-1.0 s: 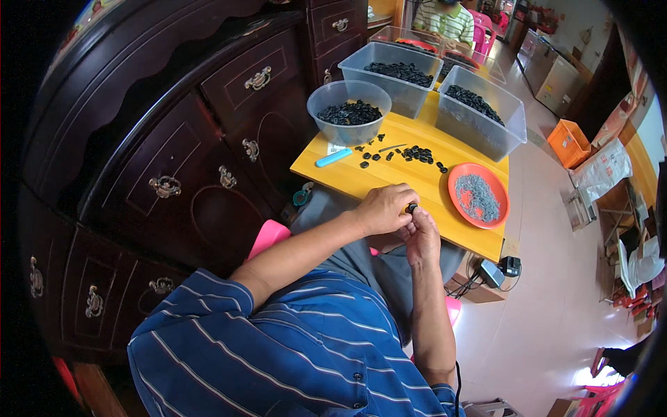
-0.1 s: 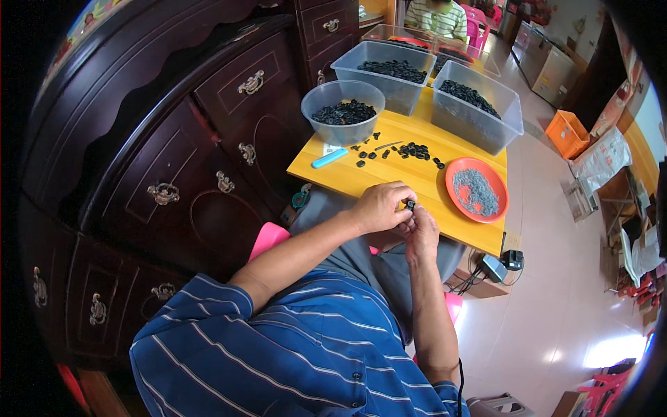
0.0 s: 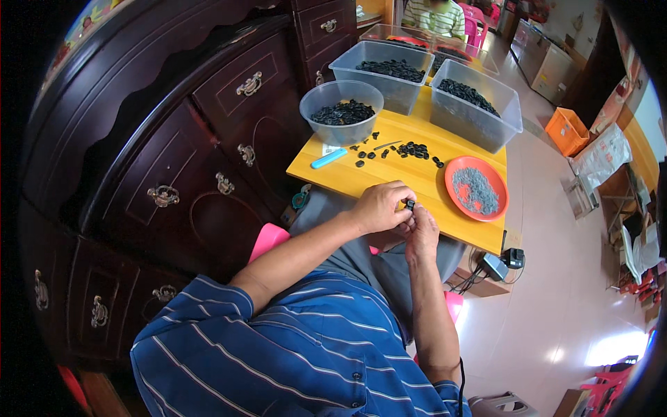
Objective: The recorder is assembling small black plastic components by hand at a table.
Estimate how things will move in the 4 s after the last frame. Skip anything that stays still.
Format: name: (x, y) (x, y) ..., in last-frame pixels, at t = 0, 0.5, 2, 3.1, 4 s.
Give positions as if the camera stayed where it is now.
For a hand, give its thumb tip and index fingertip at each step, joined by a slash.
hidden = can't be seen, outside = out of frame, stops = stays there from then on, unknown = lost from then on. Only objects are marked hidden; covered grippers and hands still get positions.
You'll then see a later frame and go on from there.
small black plastic component: (410, 204) (408, 202) (392, 198) hidden hidden
left hand: (408, 211)/(411, 199) (406, 211)/(413, 199) (393, 203)/(393, 196) (387, 174)/(385, 170) (420, 202)/(424, 200)
right hand: (418, 204)/(412, 205) (416, 203)/(411, 206) (405, 206)/(402, 208) (398, 210)/(398, 206) (426, 202)/(421, 202)

